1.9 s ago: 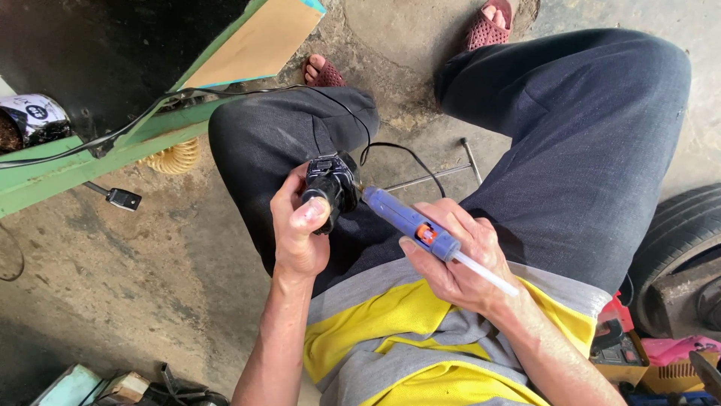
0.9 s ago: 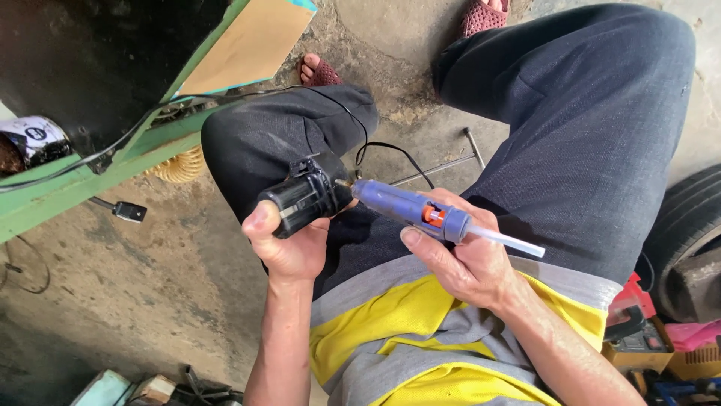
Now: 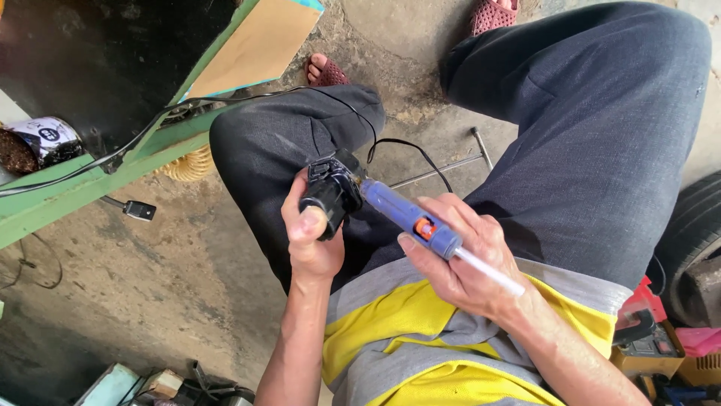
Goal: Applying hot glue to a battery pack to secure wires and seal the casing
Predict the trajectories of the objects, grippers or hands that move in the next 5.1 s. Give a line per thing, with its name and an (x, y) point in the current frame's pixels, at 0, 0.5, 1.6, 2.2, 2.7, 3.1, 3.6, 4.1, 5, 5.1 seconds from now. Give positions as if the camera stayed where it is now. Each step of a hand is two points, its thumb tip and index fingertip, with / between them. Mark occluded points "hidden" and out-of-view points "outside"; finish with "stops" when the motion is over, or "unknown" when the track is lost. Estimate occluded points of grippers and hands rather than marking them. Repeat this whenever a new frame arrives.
black battery pack: (332, 189) (334, 187) (333, 190) (342, 193) (332, 191) (329, 185) (316, 179) (323, 179) stops
blue hot glue gun: (410, 218) (406, 220) (432, 193) (429, 179) (431, 185) (428, 204) (432, 223) (415, 223) (406, 230) (406, 230)
left hand: (312, 209)/(330, 176) (341, 209)/(326, 161) (326, 215)/(326, 164) (335, 224)/(339, 159) (320, 213)/(339, 162) (309, 197)/(340, 172) (273, 182)/(329, 164) (273, 179)/(330, 158) (277, 183)/(329, 160) (279, 185)/(328, 160)
right hand: (406, 235)/(413, 204) (401, 244)/(407, 208) (426, 211)/(435, 274) (433, 195)/(427, 240) (432, 198)/(437, 258) (428, 222)/(445, 278) (431, 240)/(422, 223) (417, 244)/(417, 213) (399, 256)/(404, 216) (400, 257)/(404, 213)

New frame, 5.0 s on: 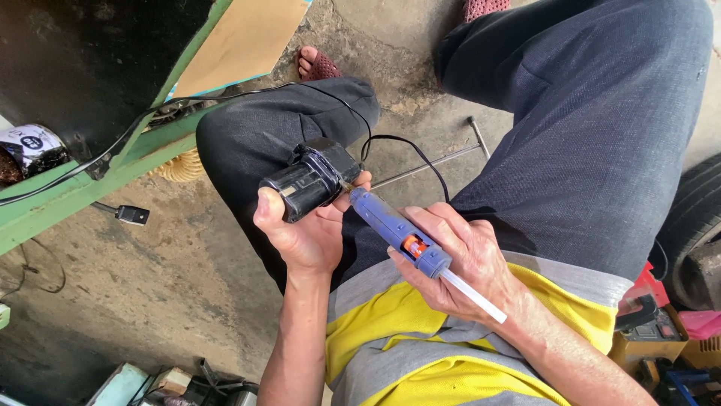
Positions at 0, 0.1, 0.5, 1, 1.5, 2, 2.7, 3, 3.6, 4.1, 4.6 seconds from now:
blue hot glue gun: (398, 230) (398, 230) (400, 232) (428, 205) (420, 189) (418, 200) (418, 194) (418, 191) (415, 205) (416, 213) (408, 217)
left hand: (264, 186)/(318, 160) (266, 188)/(317, 160) (268, 191)/(320, 164) (260, 193)/(316, 167) (256, 194)/(318, 165) (249, 195)/(311, 161) (251, 190)/(322, 164) (251, 190)/(325, 161) (249, 184)/(317, 158) (258, 189)/(312, 156) (263, 187)/(311, 156)
right hand: (391, 257)/(396, 215) (392, 258)/(396, 212) (394, 259)/(400, 214) (413, 226)/(414, 250) (427, 208)/(416, 248) (421, 217)/(425, 267) (421, 211)/(414, 247) (423, 207)/(412, 242) (410, 224)/(414, 252) (413, 236)/(417, 203) (405, 234)/(409, 200)

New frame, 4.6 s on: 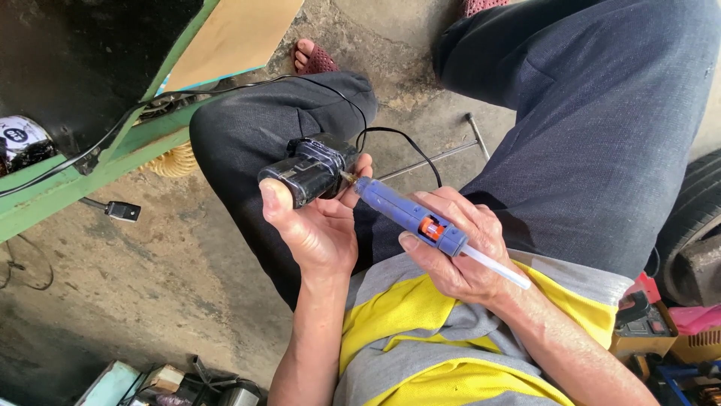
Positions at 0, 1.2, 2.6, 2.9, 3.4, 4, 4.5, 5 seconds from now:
black battery pack: (311, 169) (310, 193) (306, 214) (311, 222) (315, 221) (308, 208) stops
blue hot glue gun: (410, 215) (481, 217) (490, 200) (463, 200) (437, 202) (431, 210) (433, 206) (445, 208)
left hand: (260, 184)/(309, 152) (237, 206)/(330, 167) (245, 241)/(285, 181) (248, 253)/(307, 186) (254, 250)/(304, 182) (252, 236)/(277, 204) (260, 240)/(282, 187) (270, 233)/(288, 184)
right hand: (406, 233)/(411, 198) (478, 259)/(435, 244) (499, 231)/(446, 209) (470, 228)/(434, 216) (443, 228)/(422, 222) (436, 234)/(417, 238) (426, 226)/(428, 272) (447, 226)/(427, 254)

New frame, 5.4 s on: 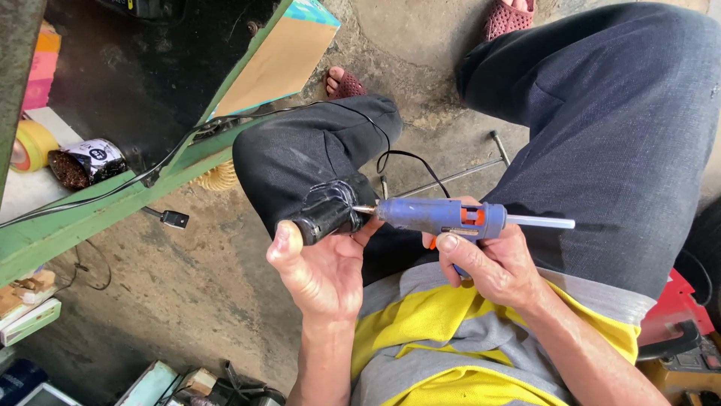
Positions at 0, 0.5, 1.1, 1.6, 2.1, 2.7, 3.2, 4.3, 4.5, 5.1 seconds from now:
blue hot glue gun: (442, 217) (439, 228) (429, 244) (428, 247) (426, 247) (437, 243) (441, 225) (442, 229) (440, 231) (434, 240)
left hand: (282, 226)/(306, 185) (284, 222)/(313, 189) (291, 225)/(313, 194) (299, 225)/(310, 191) (298, 225)/(310, 195) (294, 229)/(306, 193) (290, 224)/(308, 186) (280, 224)/(318, 188) (282, 225)/(319, 190) (284, 223)/(319, 195)
right hand: (440, 235)/(436, 274) (438, 252)/(420, 240) (426, 265)/(417, 231) (421, 265)/(416, 224) (420, 271)/(417, 226) (433, 268)/(423, 228) (444, 251)/(424, 239) (442, 250)/(423, 226) stops

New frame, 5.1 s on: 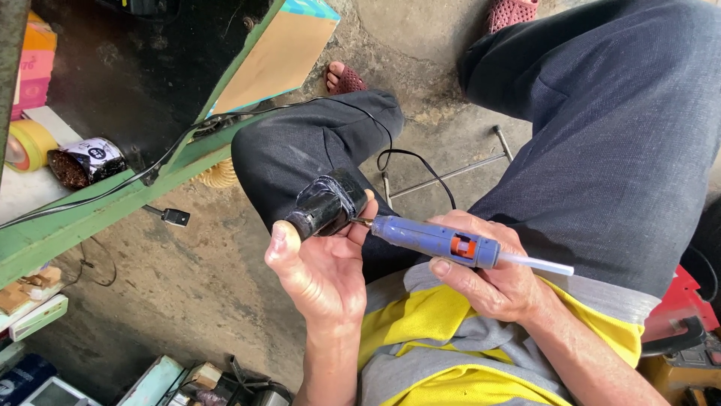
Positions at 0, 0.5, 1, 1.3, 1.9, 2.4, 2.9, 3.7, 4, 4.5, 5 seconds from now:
blue hot glue gun: (435, 240) (441, 230) (434, 241) (441, 236) (445, 231) (436, 241) (435, 236) (423, 253) (421, 248) (423, 249) (433, 237)
left hand: (283, 224)/(318, 195) (284, 220)/(316, 190) (286, 227)/(311, 201) (284, 229)/(314, 199) (278, 226)/(311, 193) (292, 223)/(318, 194) (290, 231)/(314, 196) (307, 235)/(320, 194) (313, 241)/(323, 199) (317, 240)/(329, 201) (314, 244)/(326, 259)
right hand: (446, 254)/(428, 227) (445, 252)/(427, 226) (441, 259)/(422, 228) (444, 258)/(425, 223) (446, 253)/(428, 216) (430, 263)/(427, 218) (427, 259)/(427, 211) (424, 280)/(420, 229) (418, 274)/(414, 222) (421, 278)/(415, 224) (428, 259)/(435, 222)

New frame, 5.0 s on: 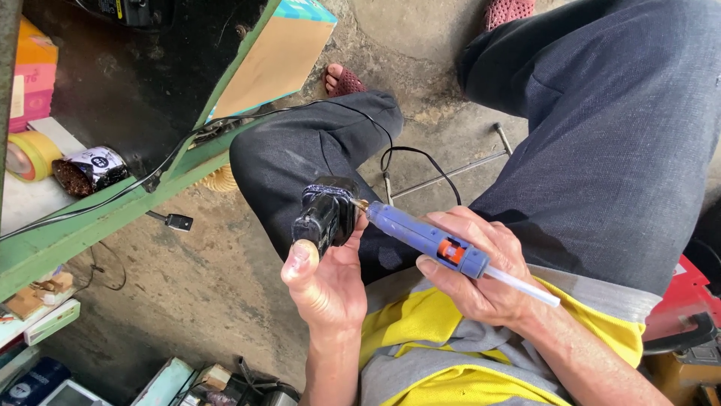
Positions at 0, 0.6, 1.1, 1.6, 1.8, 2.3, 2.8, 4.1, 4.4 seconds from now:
blue hot glue gun: (427, 238) (446, 224) (440, 231) (433, 238) (439, 229) (445, 224) (439, 234) (436, 231) (430, 240)
left hand: (309, 247)/(322, 261) (296, 252)/(315, 268) (296, 247)/(318, 205) (291, 243)/(312, 204) (292, 245)/(315, 206) (287, 245)/(322, 204) (273, 235)/(309, 195) (277, 231)/(309, 196) (274, 229)/(302, 195)
right hand: (422, 260)/(429, 223) (444, 248)/(433, 222) (443, 256)/(423, 237) (443, 262)/(423, 238) (443, 257)/(424, 235) (445, 248)/(424, 226) (443, 259)/(422, 239) (442, 255)/(423, 231) (441, 253)/(422, 229)

